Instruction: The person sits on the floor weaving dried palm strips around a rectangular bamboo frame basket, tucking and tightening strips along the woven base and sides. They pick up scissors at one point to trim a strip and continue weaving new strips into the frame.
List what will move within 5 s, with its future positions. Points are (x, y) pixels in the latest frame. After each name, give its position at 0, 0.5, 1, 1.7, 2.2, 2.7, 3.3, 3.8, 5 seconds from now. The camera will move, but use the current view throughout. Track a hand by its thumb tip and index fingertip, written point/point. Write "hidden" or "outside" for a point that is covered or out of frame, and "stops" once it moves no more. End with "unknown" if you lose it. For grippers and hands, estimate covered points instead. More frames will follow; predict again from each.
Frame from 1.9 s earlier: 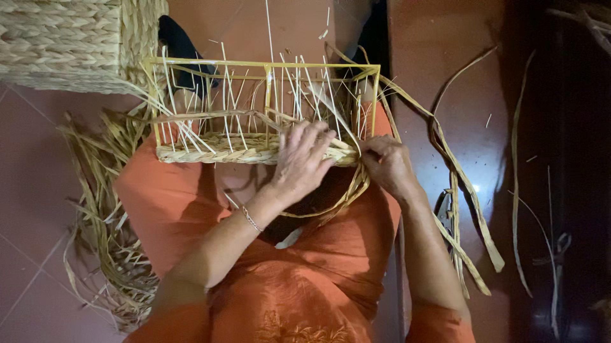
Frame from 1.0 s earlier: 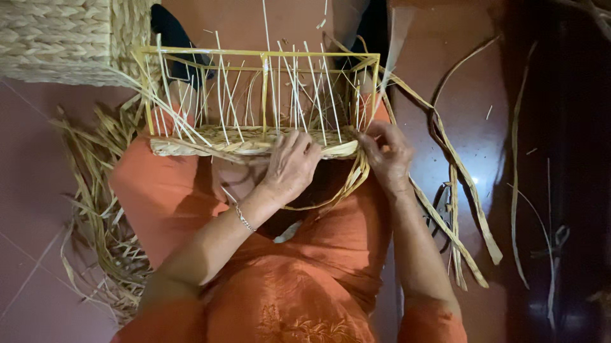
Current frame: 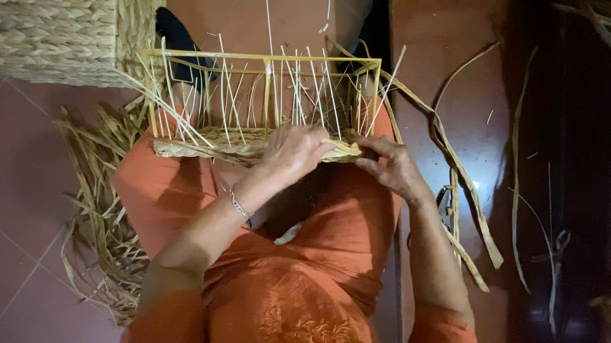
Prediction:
left hand: (335, 143)/(324, 147) (342, 159)/(342, 157) (337, 127)/(338, 127) (332, 152)/(332, 128) (314, 144)/(314, 144) (317, 181)/(324, 170) (333, 156)/(324, 154) (340, 183)/(329, 162) (316, 147)/(320, 134)
right hand: (358, 163)/(354, 138) (359, 147)/(353, 142) (361, 148)/(355, 146) (352, 154)/(349, 145) (354, 148)/(357, 149) (358, 144)/(360, 144) (355, 139)/(359, 136) (352, 134)/(355, 122) (349, 148)/(347, 137)

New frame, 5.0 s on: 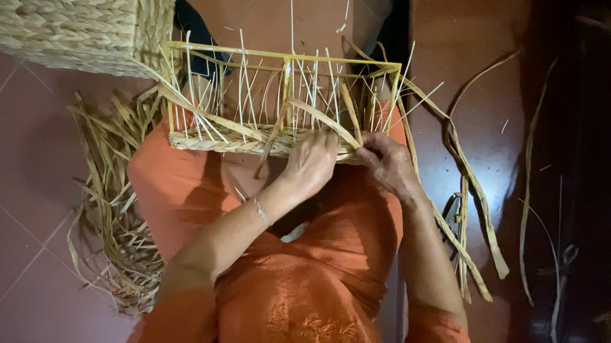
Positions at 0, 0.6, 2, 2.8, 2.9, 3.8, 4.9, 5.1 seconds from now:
left hand: (326, 147)/(330, 133) (324, 134)/(331, 142) (303, 157)/(301, 165) (311, 185)/(310, 155) (306, 178)/(305, 158) (315, 161)/(307, 158) (333, 123)/(332, 121) (314, 121)/(319, 126)
right hand: (359, 150)/(358, 139) (356, 147)/(354, 141) (354, 140)/(360, 140) (357, 139)/(372, 120) (357, 137)/(354, 128) (346, 157)/(338, 142) (343, 153)/(349, 138) (346, 147)/(346, 136)

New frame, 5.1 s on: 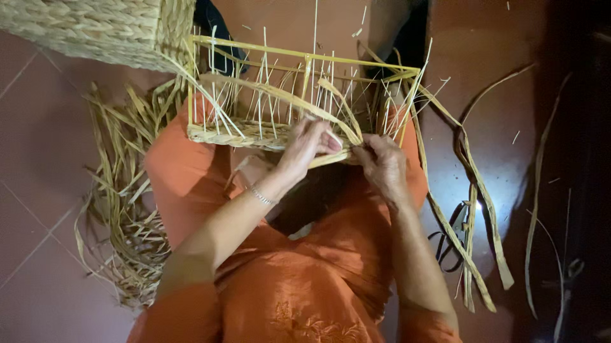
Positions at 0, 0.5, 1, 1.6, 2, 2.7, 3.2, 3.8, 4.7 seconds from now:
long dried palm strip: (435, 208) (435, 208) (435, 208) (435, 208) (446, 229) (427, 187) (300, 209) (174, 146) (239, 139)
left hand: (326, 122)/(330, 128) (348, 161)/(350, 157) (316, 147)/(311, 152) (300, 148)/(293, 152) (280, 136)/(266, 138) (342, 188)/(346, 178) (267, 207)/(276, 187) (134, 143)/(131, 135) (324, 145)/(319, 143)
right hand: (355, 149)/(356, 139) (352, 144)/(350, 136) (342, 145)/(347, 142) (351, 137)/(356, 137) (418, 175)/(420, 171) (420, 217)/(430, 218) (321, 209)/(322, 198) (336, 194)/(345, 185) (366, 164)/(365, 156)

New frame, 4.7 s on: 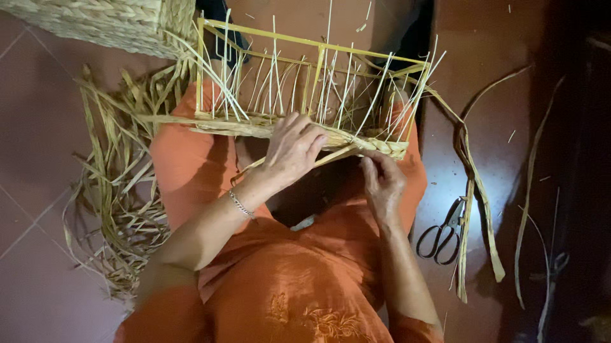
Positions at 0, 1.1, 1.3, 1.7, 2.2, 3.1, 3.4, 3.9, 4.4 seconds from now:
long dried palm strip: (243, 129) (249, 126) (249, 125) (253, 125) (248, 125) (243, 136) (248, 150) (246, 156) (245, 157)
left hand: (326, 138)/(321, 136) (348, 141)/(344, 139) (347, 141)/(344, 140) (323, 175)/(325, 157) (316, 140)/(323, 127) (338, 115)/(337, 116) (318, 110)/(325, 119) (321, 132)/(326, 111) (308, 143)/(312, 137)
right hand: (366, 158)/(366, 151) (365, 144)/(368, 144) (362, 136)/(366, 135) (362, 133)/(361, 122) (352, 152)/(352, 134) (353, 135)/(352, 134) (349, 133)/(350, 127) (342, 141)/(340, 136) (338, 131)/(346, 131)

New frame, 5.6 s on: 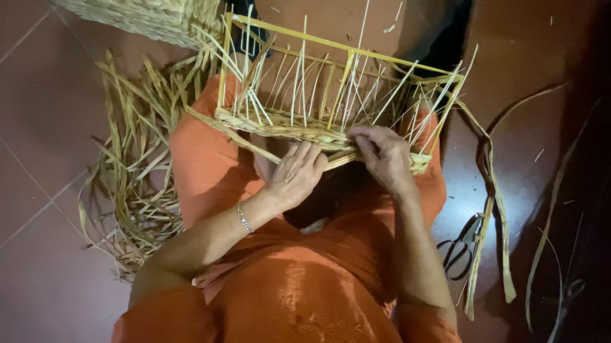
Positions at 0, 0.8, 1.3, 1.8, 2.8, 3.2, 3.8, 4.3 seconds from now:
long dried palm strip: (263, 152) (255, 106) (281, 80) (284, 81) (255, 86) (246, 131) (234, 119) (254, 128)
left hand: (316, 167)/(318, 158) (312, 121)/(317, 108) (333, 143)/(333, 139) (344, 121)/(346, 108) (317, 127)/(317, 105) (311, 150)/(308, 145) (299, 140)/(293, 129) (314, 153)/(314, 144)

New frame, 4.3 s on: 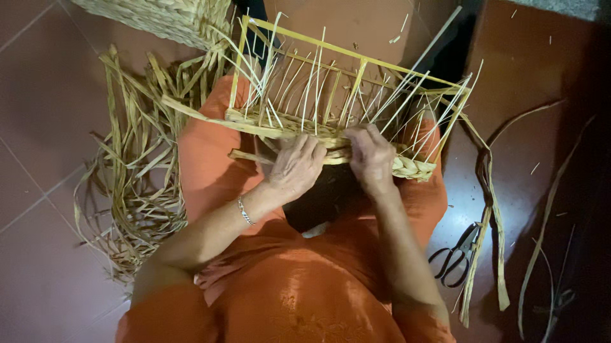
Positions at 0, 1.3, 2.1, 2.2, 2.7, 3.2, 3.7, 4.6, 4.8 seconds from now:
rectangular frame basket, partly woven: (346, 101) (345, 102) (344, 102) (343, 101) (344, 102) (344, 101) (345, 103) (336, 103) (331, 101)
long dried palm strip: (258, 130) (248, 119) (239, 158) (237, 158) (236, 158) (245, 167) (246, 169) (253, 166) (253, 166)
left hand: (316, 157)/(317, 148) (328, 130)/(328, 137) (354, 120)/(342, 121) (347, 124)/(341, 125) (329, 125)/(329, 111) (316, 122)/(309, 144) (305, 136)/(316, 121) (249, 116)/(230, 103) (246, 112)/(232, 108)
right hand: (354, 134)/(346, 128) (357, 128)/(363, 118) (334, 139)/(341, 136) (335, 143)/(340, 136) (348, 135)/(353, 127) (342, 131)/(349, 126) (339, 127)/(347, 119) (415, 177)/(425, 171) (414, 176)/(423, 169)

